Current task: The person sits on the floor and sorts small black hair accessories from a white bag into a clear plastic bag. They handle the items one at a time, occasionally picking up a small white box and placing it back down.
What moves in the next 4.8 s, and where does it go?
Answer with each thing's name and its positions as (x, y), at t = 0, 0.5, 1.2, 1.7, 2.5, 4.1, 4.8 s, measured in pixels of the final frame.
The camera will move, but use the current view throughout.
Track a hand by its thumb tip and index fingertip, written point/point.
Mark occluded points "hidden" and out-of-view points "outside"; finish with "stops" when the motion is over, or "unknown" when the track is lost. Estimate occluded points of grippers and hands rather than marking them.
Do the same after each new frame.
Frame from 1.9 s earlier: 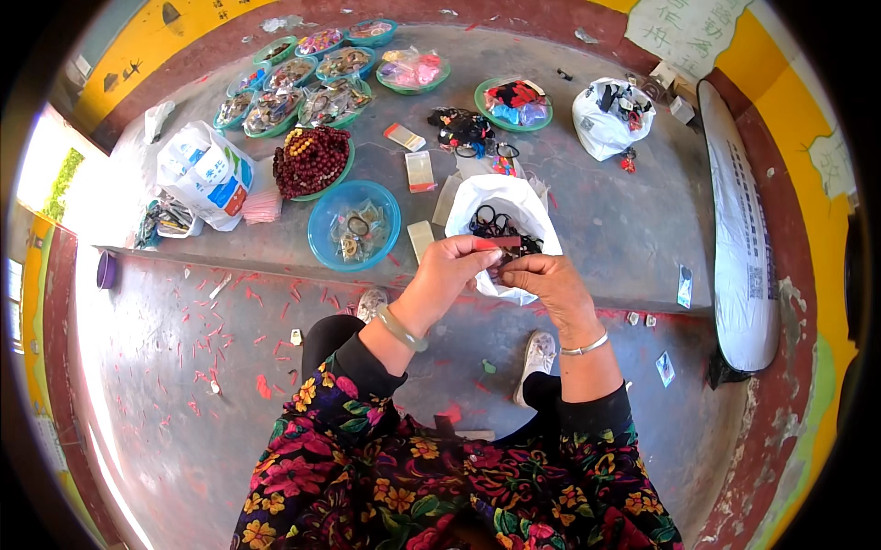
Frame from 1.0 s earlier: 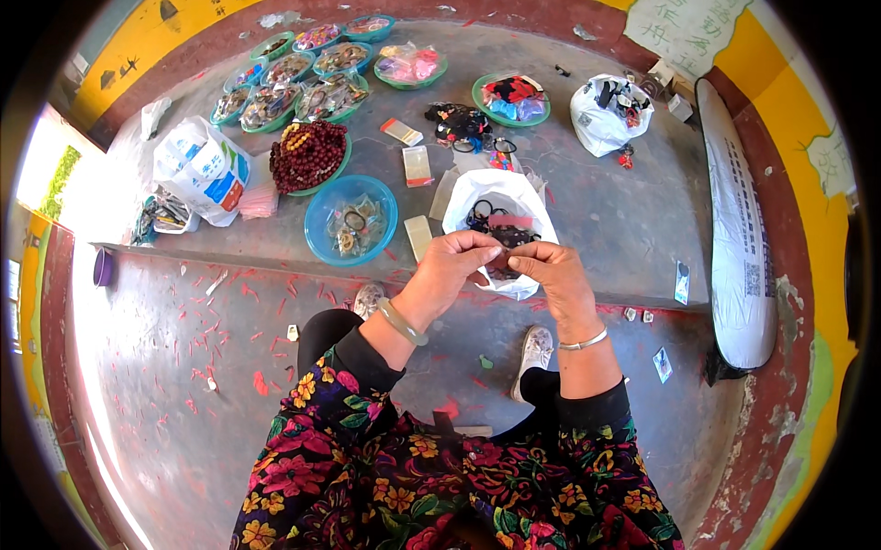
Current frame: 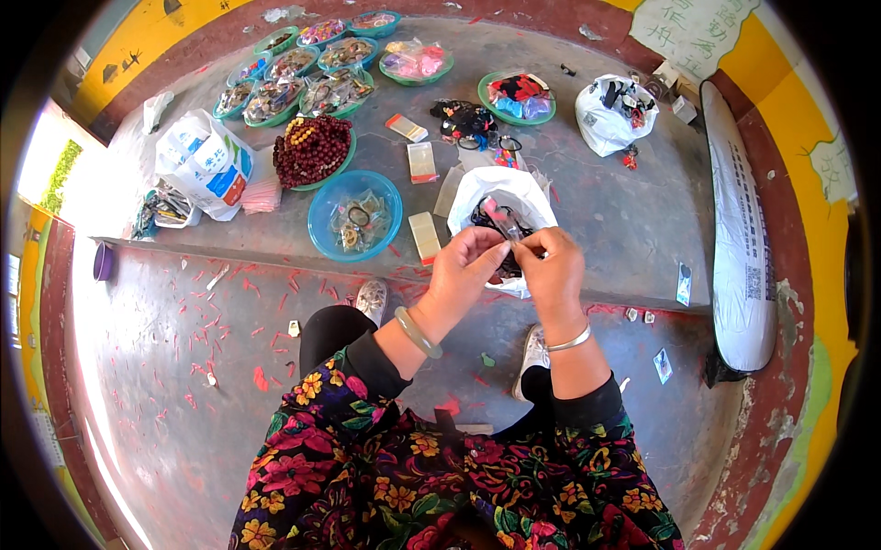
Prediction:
small clear plastic bag with red strip: (504, 223) (479, 224) (505, 237) (507, 236) (495, 257) stops
left hand: (500, 246)/(502, 241) (486, 241)/(495, 239) (502, 249)/(509, 248) (497, 247)/(502, 241) (487, 250)/(496, 249) (486, 246)/(486, 242) (490, 245)/(488, 254)
right hand: (520, 246)/(526, 248) (492, 260)/(498, 253) (518, 257)/(515, 254) (516, 257)/(517, 256) (509, 279)/(514, 277) (526, 250)/(521, 245) (501, 272)/(508, 227)

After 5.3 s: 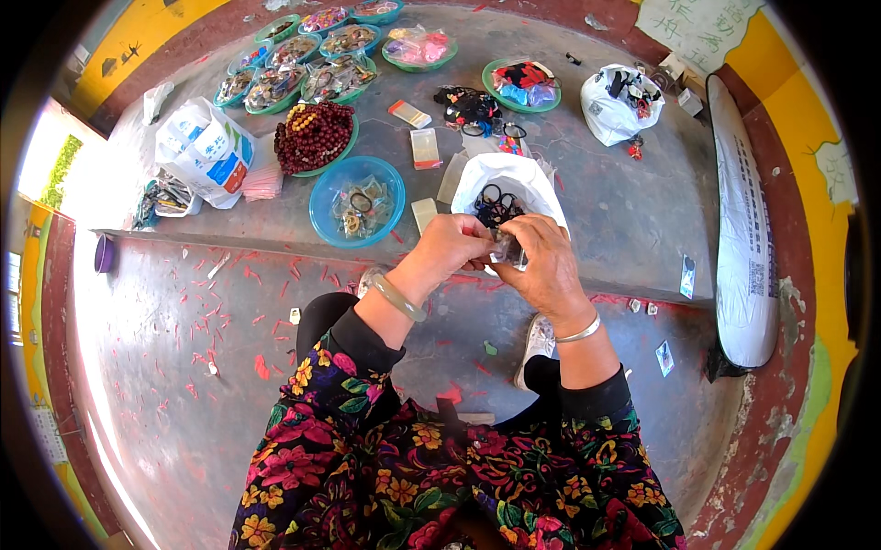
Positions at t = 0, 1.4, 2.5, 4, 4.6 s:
left hand: (497, 243)/(491, 245) (498, 252)/(501, 242) (496, 248)/(494, 252) (506, 269)/(504, 264) (500, 274)/(502, 262)
right hand: (500, 263)/(507, 227) (521, 246)/(520, 248) (518, 246)/(518, 241) (511, 262)/(510, 256) (517, 253)/(516, 254)

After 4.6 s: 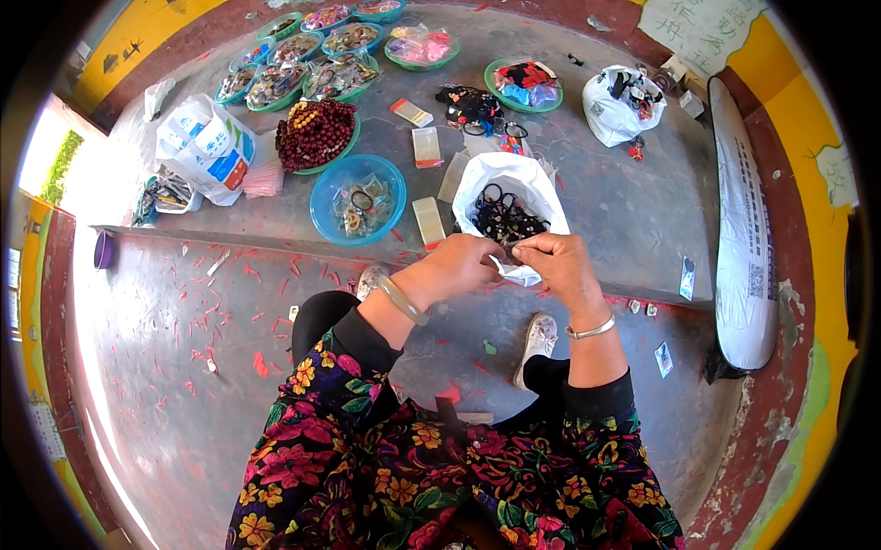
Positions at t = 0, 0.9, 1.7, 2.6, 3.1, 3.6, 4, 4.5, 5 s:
left hand: (501, 273)/(503, 261) (498, 268)/(500, 259) (487, 255)/(494, 251) (498, 269)/(509, 260) (505, 265)/(514, 257) (508, 264)/(516, 256) (510, 252)/(515, 260) (507, 249)/(514, 256) (514, 252)/(518, 250)
right hand: (518, 252)/(517, 253) (516, 254)/(515, 259) (521, 255)/(514, 246) (519, 274)/(513, 253) (518, 265)/(513, 250) stops

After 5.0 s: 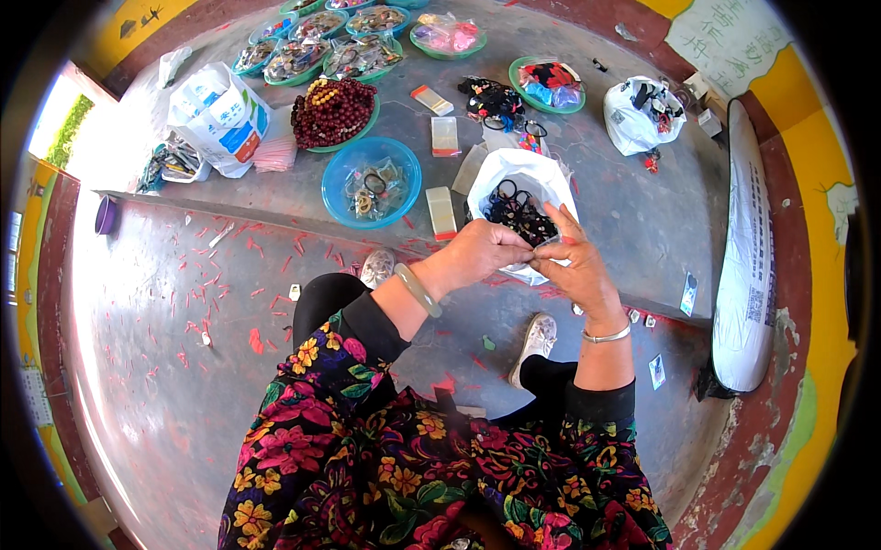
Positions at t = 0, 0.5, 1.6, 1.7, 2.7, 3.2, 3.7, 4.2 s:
small clear plastic bag with red strip: (541, 252) (544, 252) (543, 252) (544, 252) (543, 248) (551, 240) (548, 237) (543, 222)
left hand: (531, 251)/(535, 250) (532, 255)/(535, 251) (528, 244)/(534, 246) (526, 244)/(532, 246) (529, 240)/(533, 246) (530, 238)/(539, 240) (525, 233)/(537, 233) (510, 218)/(520, 214)
right hand: (534, 266)/(531, 253) (533, 268)/(533, 255) (533, 270)/(527, 255) (534, 265)/(529, 250) (540, 277)/(534, 260) (559, 244)/(550, 240) (549, 251)/(541, 242) (565, 236)/(561, 221)

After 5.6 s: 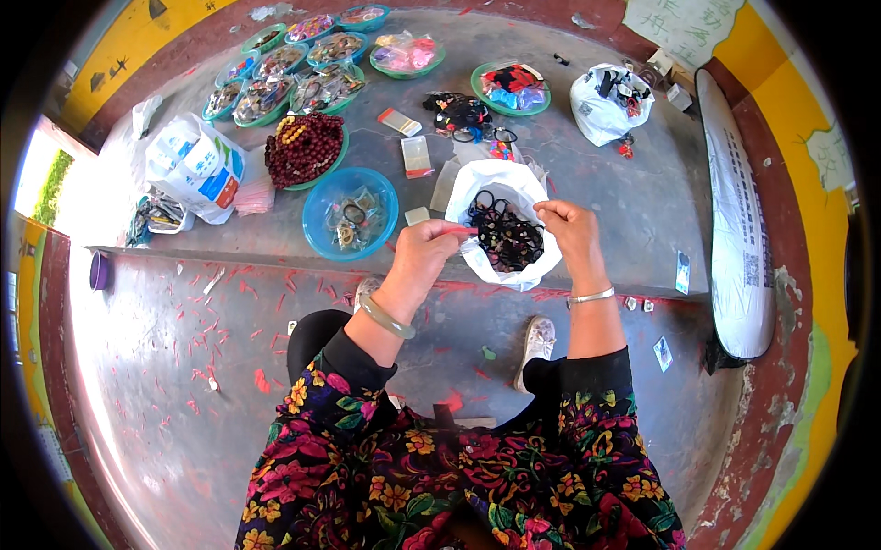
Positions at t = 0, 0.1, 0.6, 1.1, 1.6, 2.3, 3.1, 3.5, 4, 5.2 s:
small clear plastic bag with red strip: (468, 236) (464, 233) (460, 240) (466, 246) (473, 241) (485, 238) (492, 251) stops
black hair tie with pink ornament: hidden hidden hidden hidden (521, 196) (505, 231) (502, 243) (506, 243) (498, 235) (491, 245)
left hand: (455, 240)/(465, 233) (452, 238)/(463, 230) (452, 246)/(464, 240) (458, 249)/(473, 245) (462, 246)/(475, 237) (475, 240)/(482, 234) (489, 251)/(495, 243) (504, 260)/(508, 246) (497, 248)/(506, 234) (499, 254)/(504, 238)
right hand: (544, 212)/(537, 207) (538, 210)/(532, 206) (513, 212)/(515, 211) (508, 210)/(521, 213) (527, 200)/(527, 188) (515, 234)/(513, 215) (504, 247)/(492, 221) (510, 249)/(497, 222) (530, 215)/(531, 197) (522, 250)/(502, 241)

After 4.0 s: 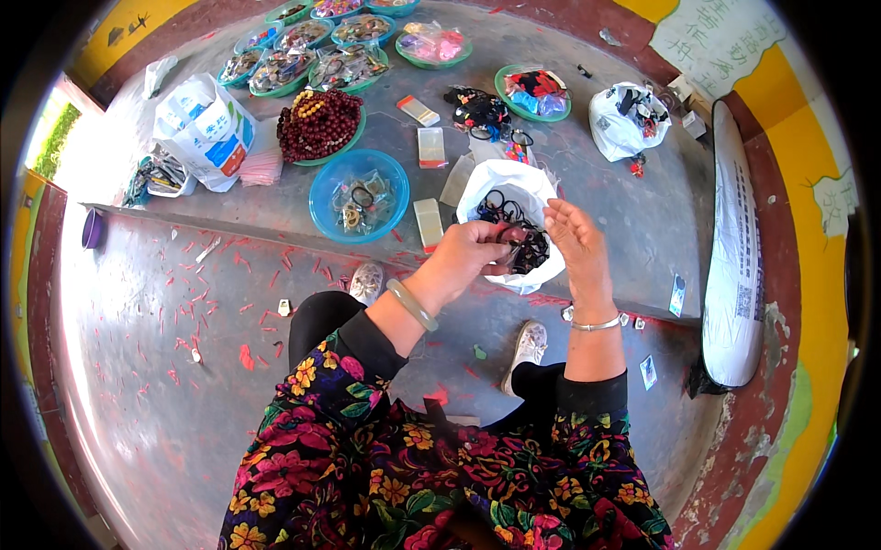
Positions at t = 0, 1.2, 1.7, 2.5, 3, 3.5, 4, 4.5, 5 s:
small clear plastic bag with red strip: (508, 252) (507, 253) (509, 252) (519, 266) (508, 216) (497, 209) (484, 218) (492, 225) (493, 223)
black hair tie with pink ornament: (512, 235) (504, 245) (512, 237) (535, 229) (550, 224) (524, 221) (487, 222) (495, 232) (498, 236)
left hand: (510, 248)/(520, 236) (512, 254)/(518, 239) (513, 254)/(518, 246) (518, 268)/(524, 255) (489, 210)/(496, 205) (491, 214)/(501, 205) (465, 195)/(480, 199) (479, 200)/(493, 206) (488, 213)/(498, 208)
right hand: (548, 219)/(549, 202) (534, 253)/(516, 242) (521, 261)/(519, 243) (517, 285)/(514, 265) (544, 229)/(543, 224) (532, 221)/(529, 220) (514, 261)/(495, 227) (512, 261)/(491, 218) (518, 263)/(499, 220)

